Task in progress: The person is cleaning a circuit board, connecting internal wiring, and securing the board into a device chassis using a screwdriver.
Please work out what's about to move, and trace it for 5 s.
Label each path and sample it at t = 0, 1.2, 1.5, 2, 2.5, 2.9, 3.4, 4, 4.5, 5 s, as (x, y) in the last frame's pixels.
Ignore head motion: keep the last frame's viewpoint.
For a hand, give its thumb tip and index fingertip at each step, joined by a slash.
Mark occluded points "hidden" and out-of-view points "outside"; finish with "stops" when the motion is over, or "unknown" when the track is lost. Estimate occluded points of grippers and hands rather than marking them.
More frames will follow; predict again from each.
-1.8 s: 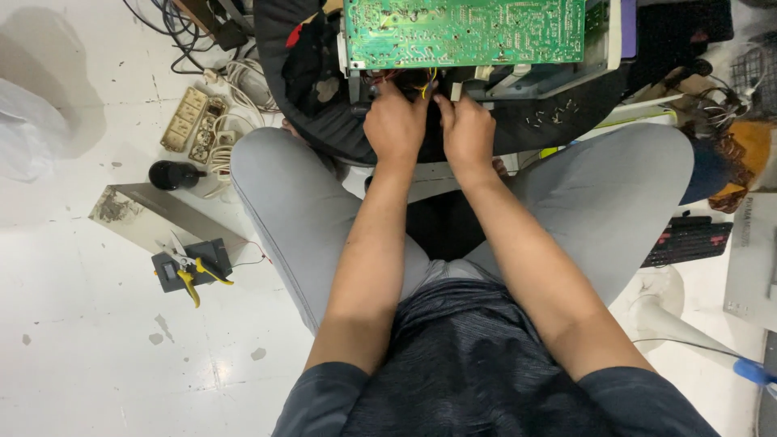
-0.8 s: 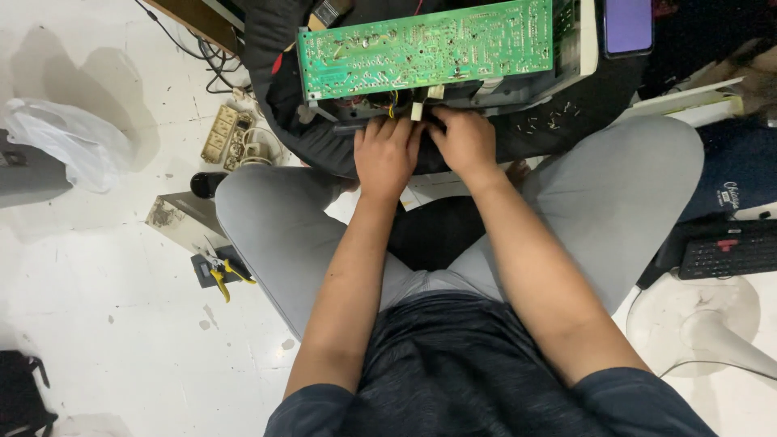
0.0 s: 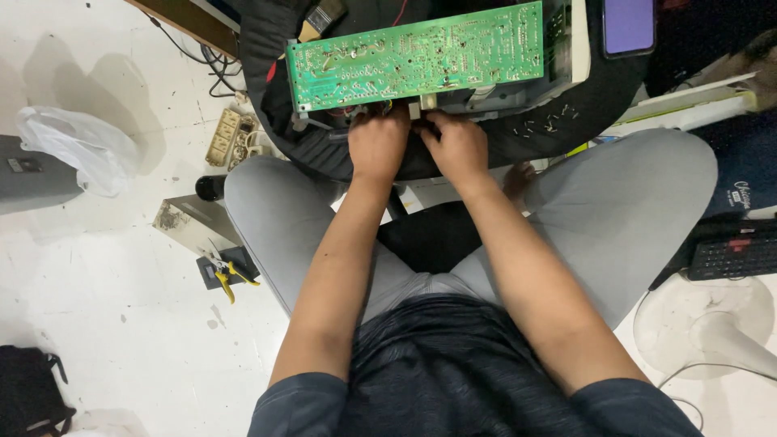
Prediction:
left hand: (402, 114)/(396, 122) (405, 97)/(403, 29) (397, 91)/(404, 27) (397, 96)/(399, 34) (402, 102)/(405, 15) (403, 107)/(405, 17) (408, 112)/(407, 13) (406, 75)/(409, 57) (409, 54)/(404, 57) (318, 170)/(324, 160)
right hand: (421, 128)/(427, 117) (417, 101)/(409, 114) (413, 96)/(403, 117) (409, 94)/(395, 116) (391, 120)/(393, 119) (389, 117)/(389, 131) (396, 127)/(385, 126) (397, 137)/(409, 99) (419, 152)/(416, 116) (466, 117)/(459, 75)

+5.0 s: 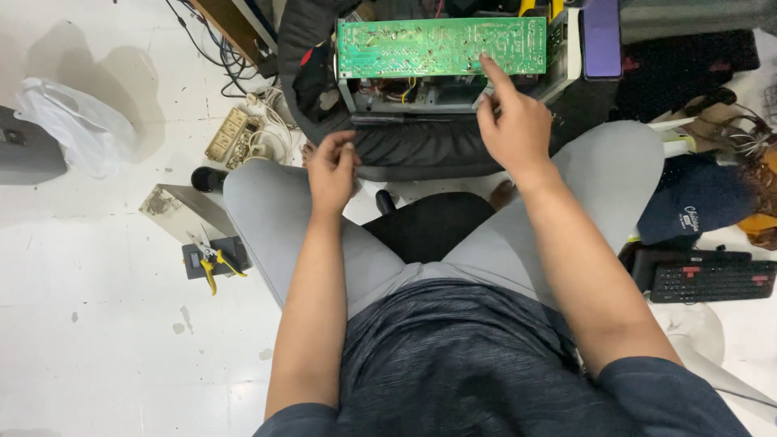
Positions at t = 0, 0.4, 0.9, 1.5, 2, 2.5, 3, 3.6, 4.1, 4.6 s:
left hand: (346, 141)/(352, 133) (383, 140)/(385, 133) (383, 134)/(385, 130) (424, 115)/(428, 106) (435, 116)/(432, 96) (406, 135)/(419, 120) (396, 143)/(408, 136) unknown
right hand: (486, 97)/(485, 60) (419, 143)/(429, 107) (407, 123)/(427, 90) (461, 123)/(452, 117) (452, 132)/(444, 118) (421, 136)/(432, 86) (415, 114)/(416, 90) (448, 135)/(437, 126) (421, 142)/(428, 109) (414, 147)/(428, 112)

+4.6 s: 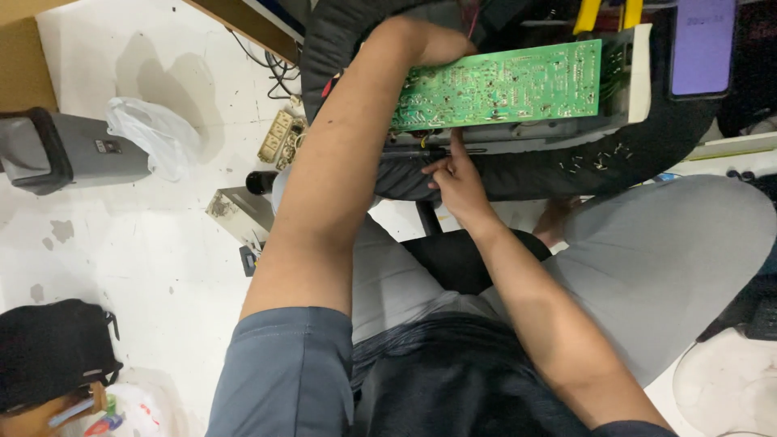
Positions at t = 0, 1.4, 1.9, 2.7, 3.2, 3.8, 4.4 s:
left hand: (480, 54)/(461, 42) (475, 67)/(480, 57) (448, 10)/(440, 23) (415, 162)/(408, 149) (397, 156)/(389, 139) stops
right hand: (437, 169)/(456, 127) (474, 142)/(484, 167) (467, 147)/(465, 143) (466, 179)/(459, 160) (442, 182)/(438, 142) (447, 174)/(453, 138) (443, 183)/(454, 146)

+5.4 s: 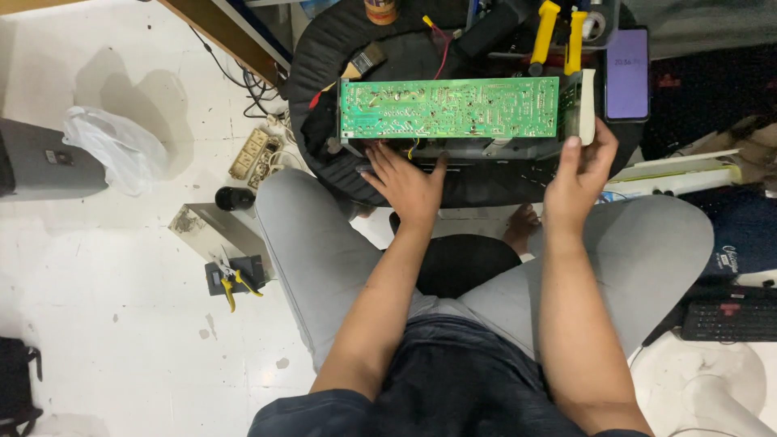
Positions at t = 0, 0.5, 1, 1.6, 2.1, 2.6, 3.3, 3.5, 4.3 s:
dark-handled screwdriver: (447, 169) (447, 169) (447, 169) (447, 169) (435, 187) (480, 223) (424, 173) (426, 176) (441, 249)
left hand: (442, 159)/(381, 144) (440, 151)/(380, 141) (440, 153)/(380, 142) (415, 193)/(394, 154) (419, 200)/(422, 182) (483, 224)/(493, 216) (412, 179)/(421, 166) (420, 189)/(421, 173) (456, 248)/(454, 226)
right hand: (575, 140)/(597, 122) (592, 140)/(593, 129) (590, 138)/(593, 124) (655, 147)/(652, 129) (575, 171)/(571, 168) (496, 210)/(491, 209) (447, 209)/(441, 199) (453, 200)/(452, 192) (466, 210)/(466, 216)

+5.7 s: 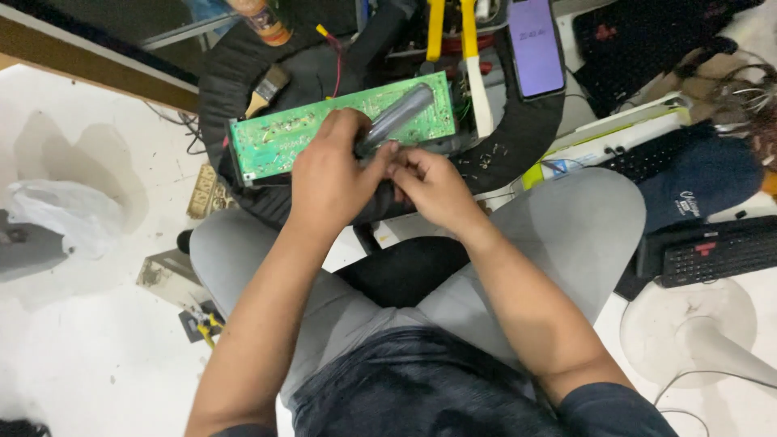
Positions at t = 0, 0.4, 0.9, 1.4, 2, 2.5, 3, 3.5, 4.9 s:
dark-handled screwdriver: (388, 123) (408, 79) (371, 67) (364, 77) hidden hidden hidden hidden hidden
left hand: (388, 153)/(367, 132) (377, 102)/(381, 39) (387, 68)/(385, 45) (363, 82)/(376, 38) (328, 165)/(377, 139) (333, 152)/(342, 137) (328, 123)/(338, 125) (340, 138)/(340, 176) (356, 116)/(367, 147)
right hand: (391, 168)/(387, 174) (380, 142)/(399, 156) (376, 134)/(384, 146) (368, 135)/(369, 136) (387, 139)/(404, 149) (386, 137)/(406, 150) (368, 169)/(383, 161) (370, 153)/(377, 173) (364, 156)/(373, 170)

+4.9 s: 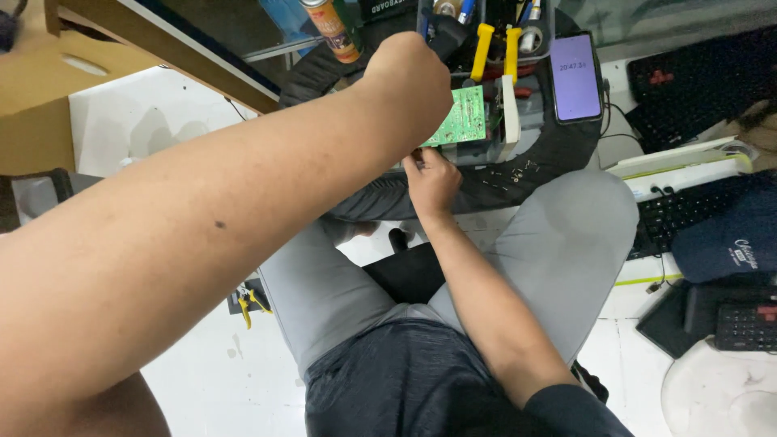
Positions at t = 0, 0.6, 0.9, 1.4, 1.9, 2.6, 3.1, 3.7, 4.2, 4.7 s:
dark-handled screwdriver: hidden (403, 132) (332, 146) (341, 229) (340, 223) (284, 182) (288, 179) stops
left hand: (404, 105)/(410, 128) (383, 102)/(383, 101) (316, 149)/(331, 144) (335, 241)/(342, 227) (333, 233)/(342, 223) (302, 173)/(285, 161) (303, 166)/(301, 162) stops
right hand: (409, 151)/(415, 164) (406, 160)/(427, 143) (409, 149)/(411, 137) (416, 138)/(420, 138) (412, 141)/(409, 137) (311, 160)/(304, 157) (300, 153)/(293, 151) (294, 150)/(292, 149) (297, 156)/(294, 153) (300, 156)/(295, 155)

